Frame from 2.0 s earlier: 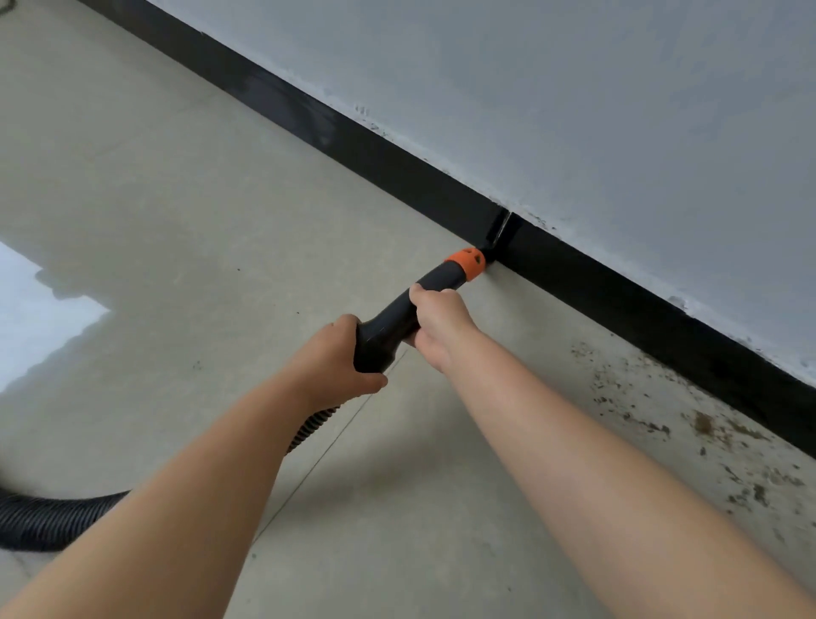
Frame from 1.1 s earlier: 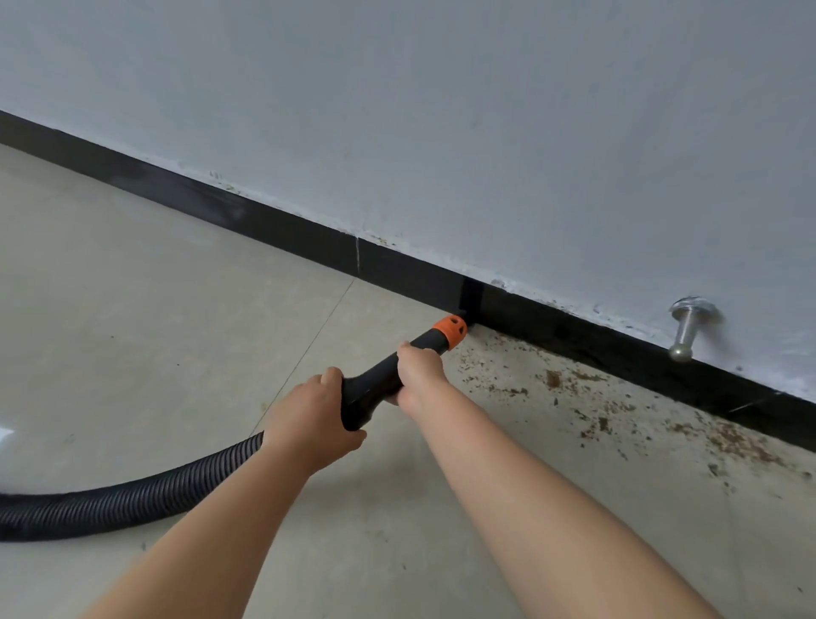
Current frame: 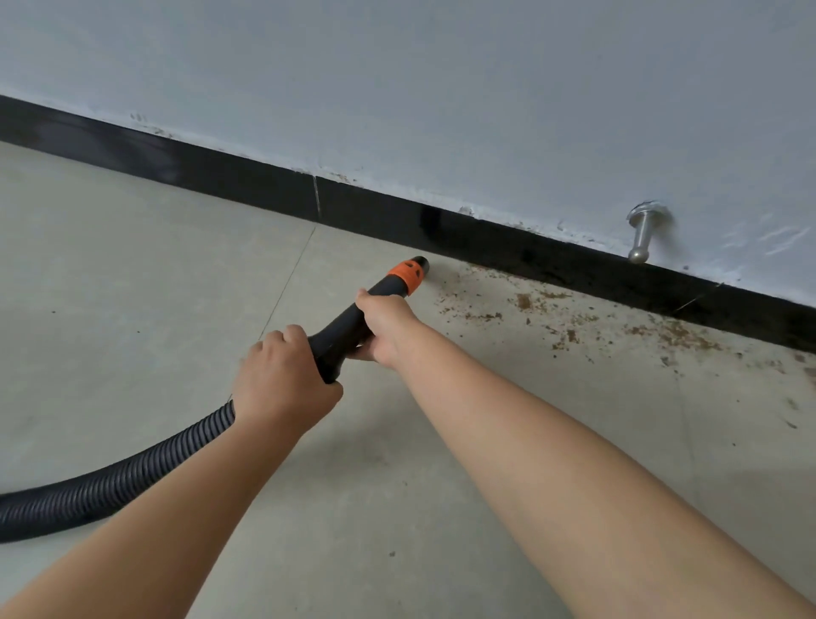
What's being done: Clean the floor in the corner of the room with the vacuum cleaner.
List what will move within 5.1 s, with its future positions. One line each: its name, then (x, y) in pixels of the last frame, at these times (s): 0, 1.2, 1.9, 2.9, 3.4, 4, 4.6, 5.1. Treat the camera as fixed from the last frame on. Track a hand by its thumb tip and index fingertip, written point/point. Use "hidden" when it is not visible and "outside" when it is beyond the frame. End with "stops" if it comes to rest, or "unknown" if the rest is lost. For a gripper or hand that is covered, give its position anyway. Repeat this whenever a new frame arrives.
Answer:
black vacuum hose with orange-collared nozzle: (338, 337) (336, 403) (372, 359) (281, 412) (384, 378) (434, 362) (413, 359) (359, 388)
left hand: (329, 362)/(301, 348) (324, 436)/(299, 419) (358, 389)/(335, 371) (256, 446)/(247, 407) (367, 411)/(347, 384) (419, 391)/(401, 365) (404, 389)/(380, 363) (346, 416)/(326, 388)
right hand: (355, 294)/(364, 310) (348, 363)/(361, 367) (382, 321)/(392, 330) (306, 378)/(319, 382) (407, 331)/(409, 342) (456, 322)/(459, 335) (429, 310)/(436, 326) (383, 341)/(394, 356)

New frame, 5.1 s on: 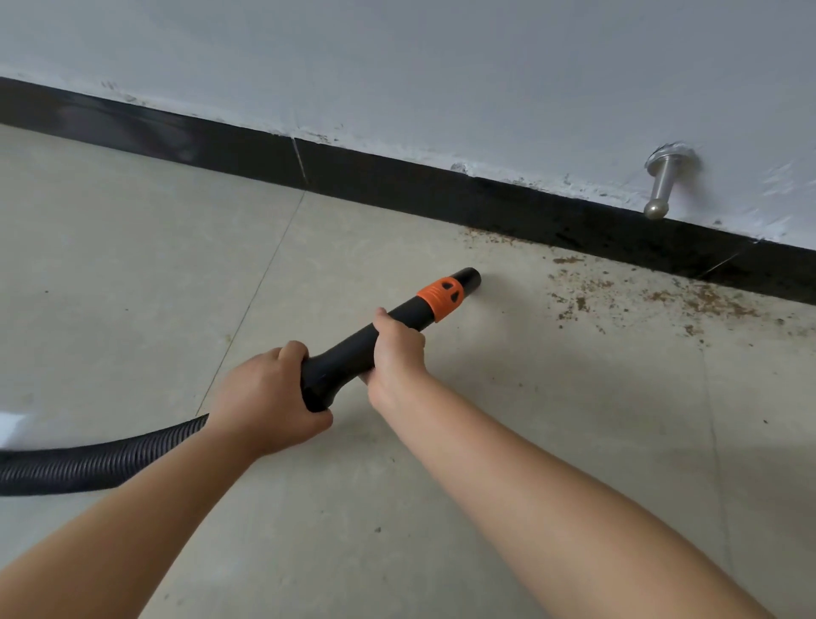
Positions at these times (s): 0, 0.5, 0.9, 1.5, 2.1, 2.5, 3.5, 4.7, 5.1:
black vacuum hose with orange-collared nozzle: (342, 362) (413, 333) (357, 332) (432, 309) (522, 315) (452, 319) (404, 300) (251, 290) (319, 318)
left hand: (325, 391)/(304, 362) (400, 363)/(374, 340) (347, 370)/(317, 351) (420, 340)/(395, 317) (502, 344)/(479, 314) (444, 348)/(420, 325) (385, 332)/(359, 304) (247, 335)/(210, 321) (302, 354)/(279, 330)
right hand: (367, 312)/(384, 328) (428, 284)/(437, 301) (369, 280)/(382, 296) (449, 262)/(455, 281) (534, 275)/(535, 287) (471, 267)/(477, 283) (420, 254)/(428, 270) (256, 232)/(273, 250) (348, 262)/(356, 280)

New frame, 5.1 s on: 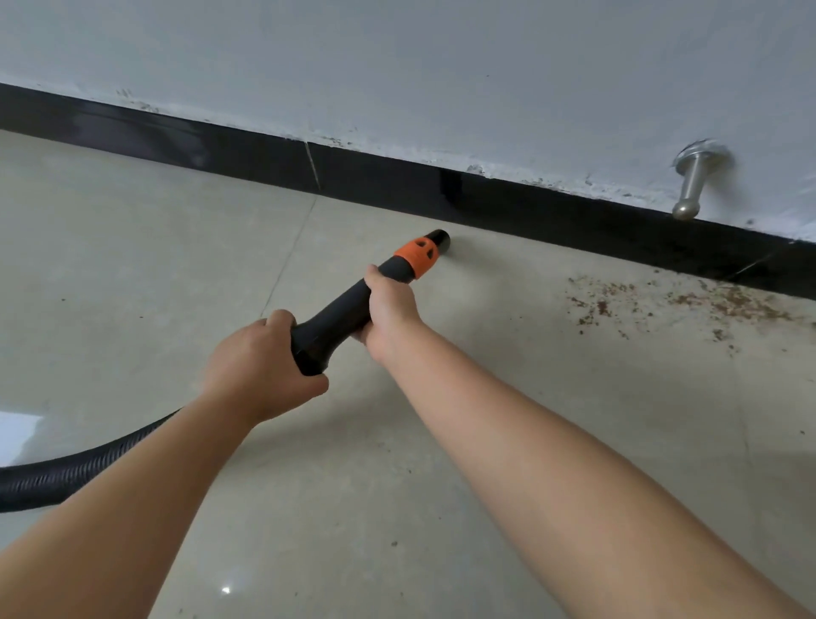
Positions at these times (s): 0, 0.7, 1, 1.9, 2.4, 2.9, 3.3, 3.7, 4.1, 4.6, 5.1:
black vacuum hose with orange-collared nozzle: (331, 325) (520, 326) (581, 333) (491, 317) (336, 351) (358, 350) (492, 340) (544, 330) (411, 312) (488, 322) (443, 352)
left hand: (315, 362)/(292, 338) (496, 353)/(478, 323) (562, 359)/(544, 327) (453, 333)/(446, 301) (283, 393)/(280, 346) (318, 375)/(307, 335) (449, 360)/(439, 324) (512, 351)/(499, 314) (371, 349)/(359, 307) (454, 345)/(442, 310) (404, 378)/(404, 333)
right hand: (361, 268)/(369, 285) (554, 285)/(548, 305) (609, 291)/(602, 311) (520, 275)/(521, 293) (368, 323)/(381, 327) (395, 315)/(406, 327) (531, 300)/(533, 318) (580, 286)/(572, 308) (450, 267)/(456, 292) (523, 280)/(523, 300) (495, 320)/(492, 337)

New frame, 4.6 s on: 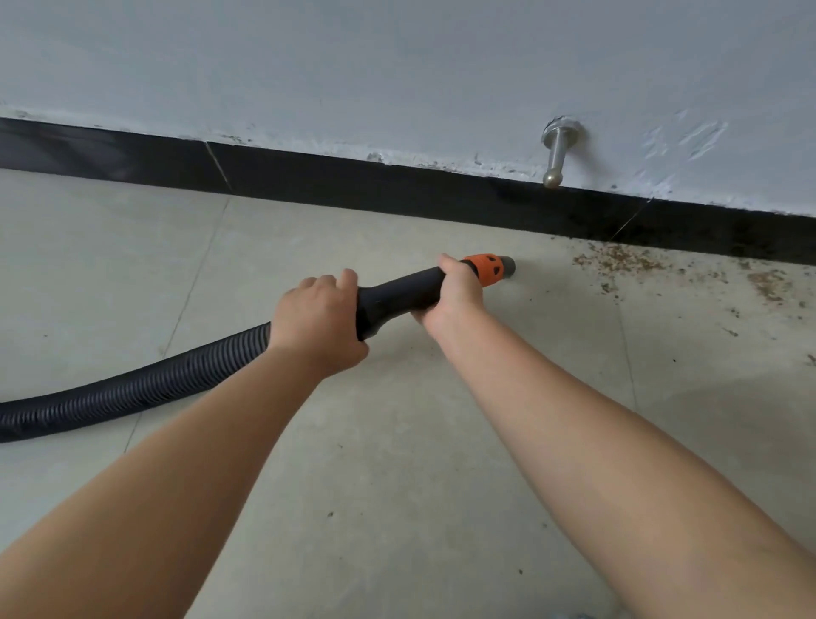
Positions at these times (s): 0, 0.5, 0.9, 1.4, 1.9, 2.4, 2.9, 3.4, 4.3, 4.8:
black vacuum hose with orange-collared nozzle: (395, 297) (357, 330) (459, 315) (382, 298) (212, 372) (339, 335) (183, 359) (260, 340) (276, 336) (282, 365)
left hand: (363, 320)/(347, 289) (321, 358)/(317, 316) (426, 335)/(414, 299) (344, 337)/(332, 296) (156, 421)/(149, 368) (287, 383)/(275, 337) (126, 377)/(98, 344) (197, 361)/(198, 317) (207, 338)/(215, 298) (216, 370)/(220, 328)
right hand: (423, 255)/(431, 275) (401, 294)/(405, 311) (490, 275)/(492, 300) (422, 259)/(432, 282) (253, 337)/(269, 351) (365, 293)/(375, 311) (224, 319)/(246, 337) (300, 310)/(306, 325) (315, 321)/(312, 338) (316, 346)/(315, 361)

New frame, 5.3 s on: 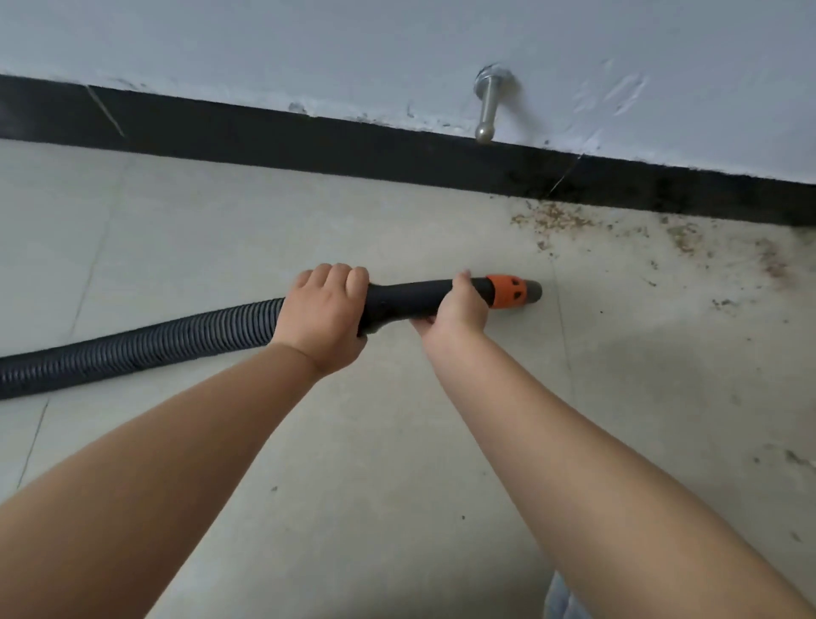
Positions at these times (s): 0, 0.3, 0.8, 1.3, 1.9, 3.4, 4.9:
black vacuum hose with orange-collared nozzle: (404, 300) (382, 262) (435, 248) (507, 237) (457, 222) (441, 209) (404, 239)
left hand: (342, 345)/(345, 298) (366, 292)/(351, 254) (421, 268)/(405, 235) (495, 254)/(482, 219) (409, 273)/(408, 226) (422, 240)/(404, 201) (367, 269)/(363, 232)
right hand: (451, 265)/(440, 286) (440, 215)/(435, 247) (493, 205)/(483, 230) (559, 201)/(545, 225) (498, 190)/(496, 209) (477, 171)/(474, 194) (437, 207)/(438, 230)

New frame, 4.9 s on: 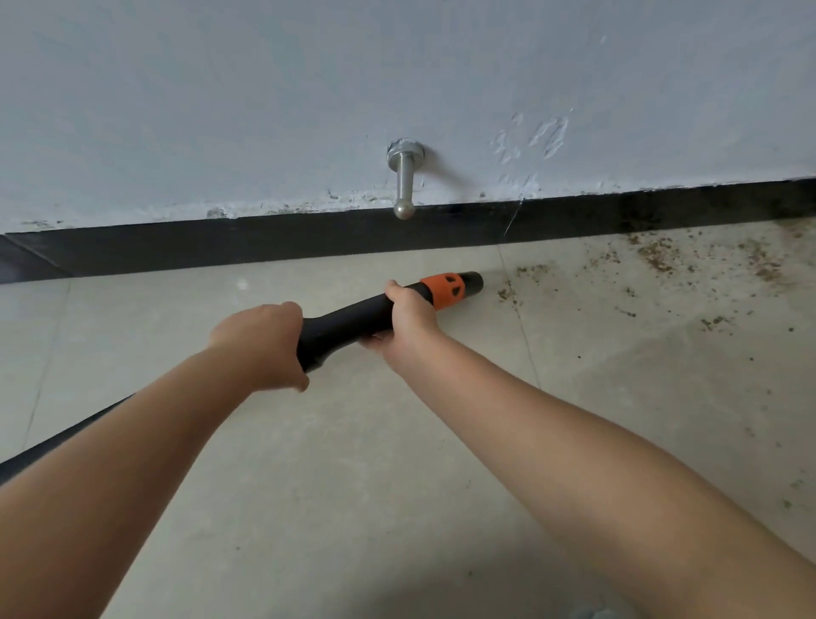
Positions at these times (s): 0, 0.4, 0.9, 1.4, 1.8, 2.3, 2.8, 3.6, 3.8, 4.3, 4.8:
black vacuum hose with orange-collared nozzle: (344, 325) (412, 312) (458, 297) (331, 324) (424, 316) (352, 324) (318, 327) (404, 302) (453, 291) (247, 334) (257, 317)
left hand: (305, 370)/(294, 331) (385, 344)/(369, 316) (433, 327)/(420, 290) (277, 365)/(278, 320) (391, 337)/(384, 297) (302, 381)/(301, 320) (280, 386)/(270, 335) (372, 327)/(360, 289) (429, 311)/(414, 278) (209, 373)/(188, 341) (203, 364)/(192, 317)
right hand: (375, 284)/(386, 302) (441, 270)/(447, 291) (490, 249)/(496, 279) (374, 290)/(386, 312) (449, 272)/(453, 295) (386, 282)/(394, 306) (356, 279)/(371, 301) (428, 259)/(427, 279) (472, 246)/(467, 266) (273, 291)/(291, 305) (281, 284)/(295, 296)

